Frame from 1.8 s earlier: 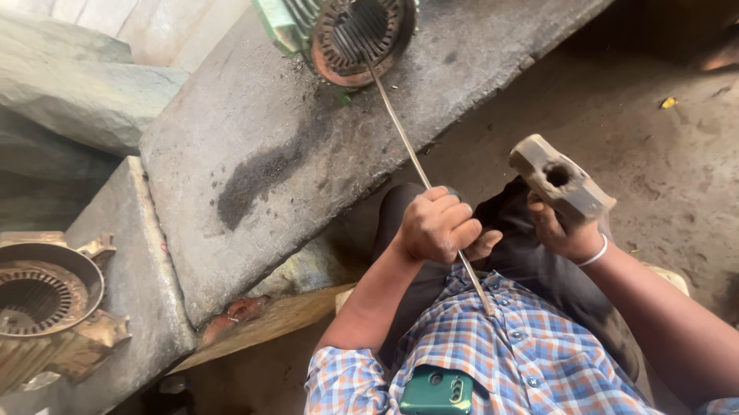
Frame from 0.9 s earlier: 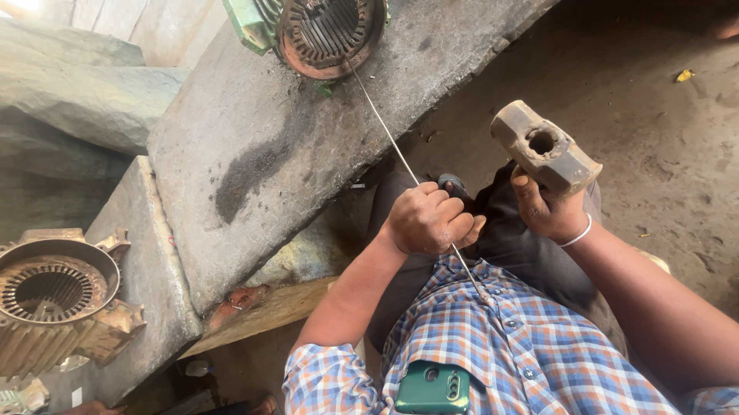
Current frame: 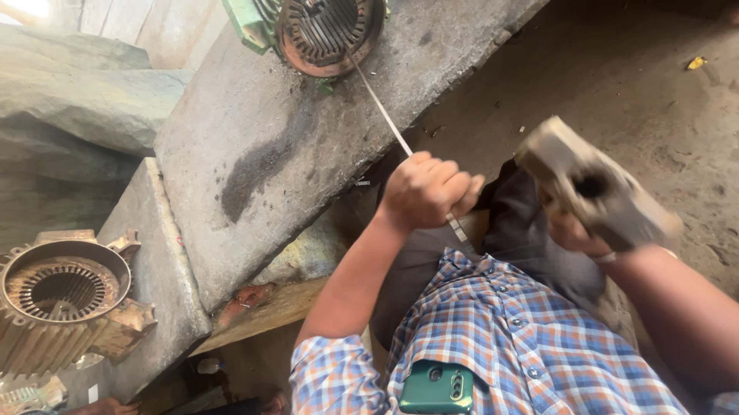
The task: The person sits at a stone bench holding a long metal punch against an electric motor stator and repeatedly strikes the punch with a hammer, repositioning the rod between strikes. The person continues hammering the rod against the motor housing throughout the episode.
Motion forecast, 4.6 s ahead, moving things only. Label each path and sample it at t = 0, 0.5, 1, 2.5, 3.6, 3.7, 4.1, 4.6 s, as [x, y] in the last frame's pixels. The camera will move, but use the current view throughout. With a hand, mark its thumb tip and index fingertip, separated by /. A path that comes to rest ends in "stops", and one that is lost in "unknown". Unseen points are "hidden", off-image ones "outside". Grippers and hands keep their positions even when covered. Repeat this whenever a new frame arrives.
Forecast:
long thin metal punch rod: [406, 150] [428, 160] [426, 151] [378, 153] [374, 146] [374, 145] [369, 140] [364, 116]
steel-handled sledge hammer: [596, 190] [586, 293] [602, 364] [481, 279] [472, 315] [470, 300] [449, 255] [475, 292]
left hand: [480, 175]/[450, 194] [497, 185]/[463, 198] [492, 161]/[461, 184] [430, 164]/[411, 183] [420, 157]/[404, 175] [418, 154]/[403, 173] [411, 148]/[397, 164] [406, 124]/[393, 143]
right hand: [552, 210]/[556, 198] [590, 275]/[593, 255] [578, 322]/[585, 297] [510, 275]/[514, 258] [489, 282]/[487, 269] [487, 279]/[486, 261] [485, 264]/[489, 246] [497, 261]/[493, 249]

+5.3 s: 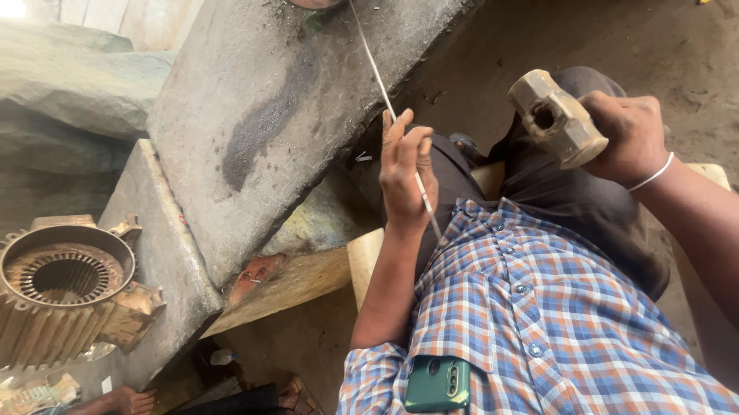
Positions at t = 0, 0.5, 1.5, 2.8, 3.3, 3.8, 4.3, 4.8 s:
long thin metal punch rod: [393, 115] [367, 116] [367, 115] [365, 99] [348, 94] [354, 100] [342, 91] [343, 84]
steel-handled sledge hammer: [559, 119] [545, 129] [528, 147] [450, 293] [434, 246] [447, 318] [426, 234] [421, 257]
left hand: [424, 140]/[424, 130] [392, 143]/[393, 130] [393, 141]/[396, 132] [377, 121]/[388, 100] [357, 112]/[368, 104] [368, 114]/[379, 102] [363, 109]/[371, 103] [365, 107]/[372, 99]
right hand: [552, 142]/[578, 120] [545, 142]/[565, 122] [550, 146]/[557, 130] [482, 273]/[472, 246] [471, 254]/[470, 219] [469, 264]/[455, 245] [456, 246]/[460, 224] [452, 252]/[446, 230]

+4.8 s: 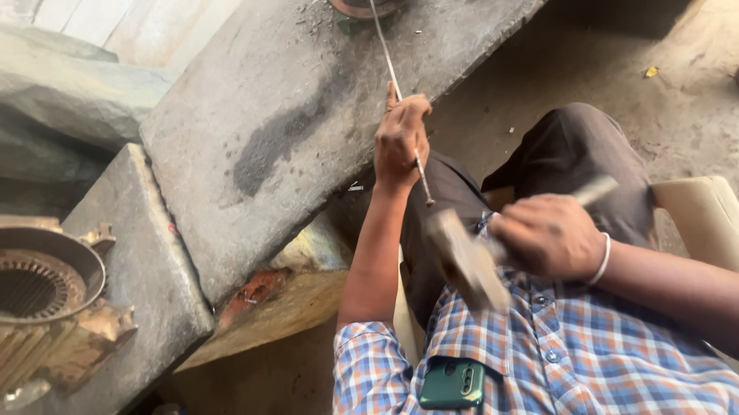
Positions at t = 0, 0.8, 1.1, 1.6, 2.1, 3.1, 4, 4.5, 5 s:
long thin metal punch rod: [397, 90] [394, 85] [435, 76] [427, 78] [418, 76] [408, 68] [438, 103] [444, 121] [430, 102]
steel-handled sledge hammer: [469, 261] [468, 222] [503, 259] [496, 220] [515, 273] [498, 259] [574, 169] [553, 166] [550, 167]
left hand: [414, 114]/[425, 106] [412, 109]/[421, 108] [459, 84]/[470, 75] [451, 93]/[461, 89] [439, 94]/[450, 91] [426, 89]/[438, 84] [464, 130]/[475, 119] [470, 139]/[478, 133] [458, 115]/[465, 111]
right hand: [501, 254]/[497, 231] [491, 223]/[491, 201] [519, 248]/[519, 219] [531, 219]/[528, 194] [521, 225]/[519, 208] [507, 212]/[503, 199] [603, 175]/[610, 168] [585, 183]/[604, 163] [581, 181]/[601, 161]

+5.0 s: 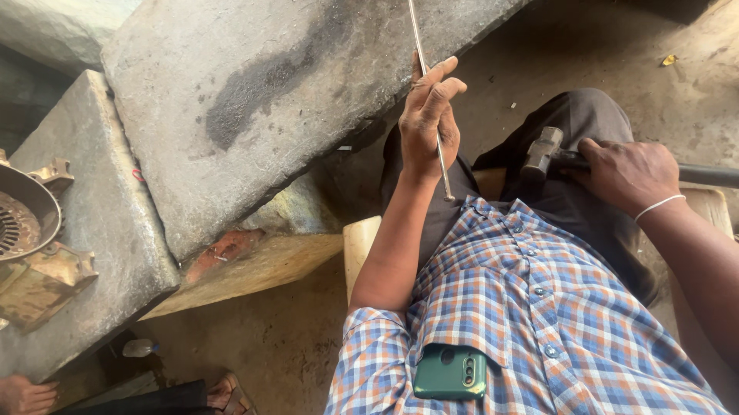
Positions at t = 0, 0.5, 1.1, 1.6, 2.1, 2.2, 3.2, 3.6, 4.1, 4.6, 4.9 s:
long thin metal punch rod: [424, 71] [430, 73] [436, 61] [442, 48] [438, 34] [436, 31] outside [438, 61] [444, 63] [446, 50] [450, 51]
steel-handled sledge hammer: [542, 154] [542, 155] [548, 154] [530, 289] [497, 195] [500, 230] [477, 155] [529, 193] [524, 176] [515, 178] [514, 178]
left hand: [453, 90]/[461, 87] [462, 94]/[469, 90] [462, 84]/[472, 81] [469, 75]/[485, 68] [464, 62]/[478, 57] [463, 64]/[475, 62] [438, 22]/[450, 13] [463, 94]/[474, 92] [472, 90]/[484, 91] [478, 75]/[489, 75] [486, 75]/[497, 76]
right hand: [570, 174]/[593, 155] [568, 177]/[595, 157] [578, 179]/[598, 157] [557, 238]/[553, 229] [535, 209]/[545, 185] [535, 207]/[536, 194] [512, 165]/[524, 142] [544, 192]/[554, 174] [555, 190]/[566, 170] [549, 192]/[560, 172] [547, 193]/[558, 170]

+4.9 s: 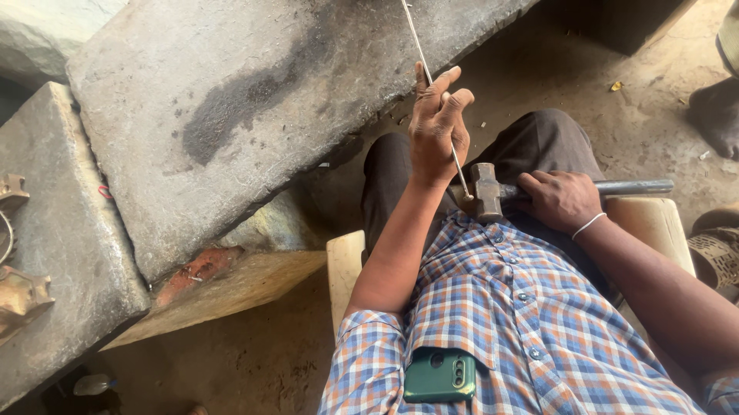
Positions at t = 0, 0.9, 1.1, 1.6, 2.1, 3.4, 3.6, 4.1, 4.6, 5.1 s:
long thin metal punch rod: [426, 71] [425, 80] [423, 66] [421, 55] [419, 38] [429, 23] [428, 22] [427, 16] [459, 77] [462, 69]
steel-handled sledge hammer: [486, 191] [484, 193] [487, 192] [488, 224] [480, 214] [485, 172] [516, 231] [485, 161] [564, 191] [554, 184]
left hand: [460, 94]/[470, 96] [453, 111]/[466, 111] [451, 100]/[461, 98] [447, 89]/[459, 86] [447, 66]/[459, 61] [457, 38]/[468, 37] [456, 38]/[467, 39] [454, 34]/[465, 36] [492, 99]/[503, 96] [494, 85]/[503, 84]
right hand: [517, 205]/[525, 184] [515, 206]/[523, 182] [518, 202]/[525, 181] [518, 208]/[518, 195] [515, 204]/[515, 186] [512, 163]/[516, 151] [510, 185]/[521, 176] [506, 150]/[515, 138] [574, 172]/[576, 167] [583, 174]/[570, 166]

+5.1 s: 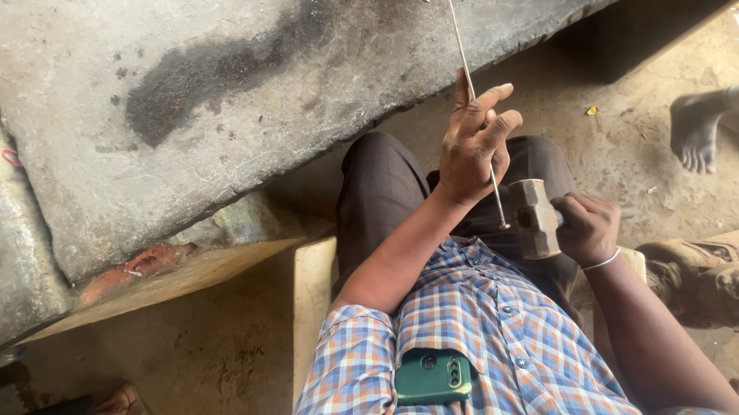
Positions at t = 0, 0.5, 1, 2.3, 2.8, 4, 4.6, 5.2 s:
long thin metal punch rod: [472, 92] [445, 82] [468, 55] [474, 22] [477, 22] outside outside [495, 69]
steel-handled sledge hammer: [535, 218] [528, 220] [531, 276] [542, 194] [571, 289] [537, 173] [531, 150] [594, 150]
left hand: [503, 116]/[513, 118] [469, 104]/[480, 111] [497, 91]/[511, 83] [505, 46]/[520, 42] [513, 45]/[526, 39] [491, 22]/[508, 14] [493, 6]/[504, 10] [529, 95]/[540, 98]
right hand: [564, 213]/[554, 205] [556, 218]/[553, 210] [540, 231]/[548, 230] [566, 184]/[570, 190] [544, 221]/[566, 221] [544, 154]/[559, 154] [540, 138]/[561, 143] [573, 131]/[581, 137]

